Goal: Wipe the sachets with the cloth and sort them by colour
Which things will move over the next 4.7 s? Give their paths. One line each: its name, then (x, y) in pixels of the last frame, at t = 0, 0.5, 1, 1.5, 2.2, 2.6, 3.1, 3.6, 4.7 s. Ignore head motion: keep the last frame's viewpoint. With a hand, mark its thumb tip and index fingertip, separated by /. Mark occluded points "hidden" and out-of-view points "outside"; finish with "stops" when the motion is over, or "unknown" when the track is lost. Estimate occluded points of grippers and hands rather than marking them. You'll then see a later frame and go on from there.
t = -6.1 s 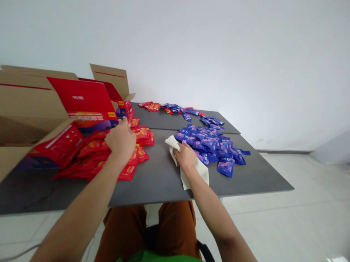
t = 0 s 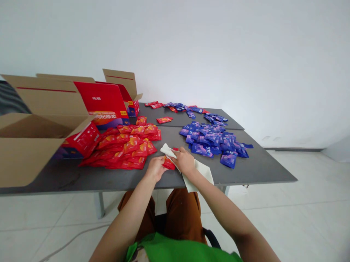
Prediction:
red sachet: (170, 161) (170, 161) (171, 161) (171, 162) (172, 153) (169, 161) (166, 163) (170, 159) (176, 156)
left hand: (168, 160)/(170, 156) (168, 161)/(171, 156) (168, 162)/(171, 157) (169, 159)/(173, 155) (167, 161)/(163, 157) (175, 169)/(166, 167) (176, 172)/(168, 168) (175, 172)/(170, 170) (175, 171)/(170, 174)
right hand: (171, 157)/(172, 151) (171, 155)/(174, 152) (171, 151)/(175, 151) (170, 154)/(174, 153) (188, 150)/(191, 153) (170, 159)/(172, 158) (171, 158)/(170, 154) (173, 163)/(170, 155) (172, 166)/(169, 158)

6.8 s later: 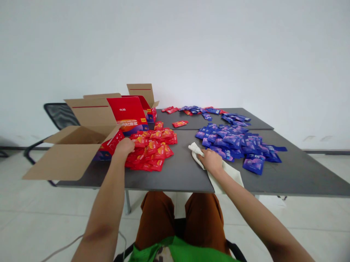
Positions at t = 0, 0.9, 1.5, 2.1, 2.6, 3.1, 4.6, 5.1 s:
white cloth: (218, 170) (218, 171) (220, 174) (205, 161) (204, 173) (204, 177) (206, 174) (219, 172)
red sachet: (180, 124) (180, 124) (183, 118) (181, 148) (184, 165) (183, 166) (185, 168) (189, 160)
left hand: (137, 140)/(132, 141) (178, 119)/(172, 119) (184, 120)/(180, 118) (177, 149)/(180, 149) (183, 163)/(187, 161) (183, 163)/(185, 161) (181, 164)/(184, 160) (187, 164)/(185, 158)
right hand: (199, 154)/(201, 153) (200, 156)/(201, 154) (200, 159)/(199, 153) (203, 144)/(202, 148) (186, 154)/(188, 152) (184, 161)/(187, 157) (188, 163)/(188, 160) (202, 155)/(204, 153)

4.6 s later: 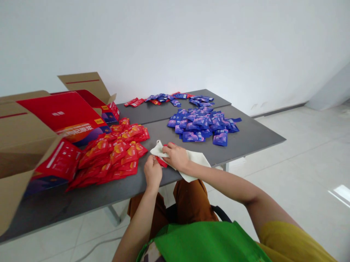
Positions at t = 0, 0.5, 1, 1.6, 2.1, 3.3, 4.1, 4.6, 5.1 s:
white cloth: (183, 160) (194, 155) (180, 160) (185, 161) (189, 158) (190, 153) (201, 155) (202, 155) (192, 158)
red sachet: (162, 161) (164, 152) (167, 161) (167, 149) (166, 152) (164, 157) (115, 148) hidden hidden
left hand: (157, 159)/(160, 153) (163, 157)/(160, 151) (169, 163)/(168, 159) (168, 167)/(170, 166) (161, 166)/(156, 163) (170, 163)/(158, 159) (112, 145)/(111, 142) (105, 146)/(105, 146) (121, 119)/(122, 120)
right hand: (164, 155)/(164, 152) (176, 143)/(178, 141) (167, 152)/(165, 147) (169, 156)/(163, 149) (168, 158)/(162, 151) (169, 150)/(169, 143) (184, 145)/(183, 141) (184, 146)/(184, 141) (175, 151)/(174, 146)

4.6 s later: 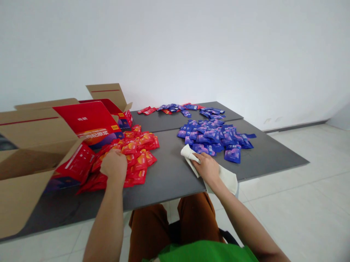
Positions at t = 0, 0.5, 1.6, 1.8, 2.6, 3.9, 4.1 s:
white cloth: (212, 172) (201, 174) (183, 165) (181, 164) (200, 173) (193, 171) (189, 178)
red sachet: (167, 111) (167, 111) (168, 112) (169, 111) (167, 124) (169, 170) (174, 161)
left hand: (118, 154)/(118, 153) (136, 129)/(136, 129) (175, 115)/(168, 112) (174, 116)/(169, 114) (169, 126)/(163, 122) (166, 166)/(168, 162) (167, 169)/(169, 163)
right hand: (194, 160)/(193, 154) (184, 164)/(184, 158) unknown

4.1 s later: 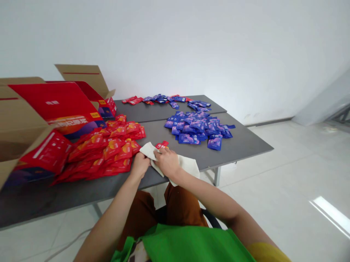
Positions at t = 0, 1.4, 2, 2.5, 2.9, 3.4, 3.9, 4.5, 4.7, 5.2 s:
white cloth: (174, 164) (175, 156) (179, 161) (183, 147) (175, 161) (180, 160) (181, 157) (180, 156) (178, 165) (177, 159)
red sachet: (160, 148) (155, 156) (156, 151) (157, 152) (157, 153) (158, 155) (156, 155) (156, 154) (159, 148) (157, 146)
left hand: (153, 156)/(156, 151) (150, 152)/(154, 150) (160, 152)/(143, 144) unknown
right hand: (156, 157)/(156, 153) (156, 147)/(159, 146) (162, 150)/(165, 149) (181, 137)/(180, 136) (161, 153)/(159, 147) (161, 154)/(161, 149) (162, 151)/(162, 146) (161, 151)/(161, 147) (156, 161)/(160, 158) (155, 152)/(159, 149)

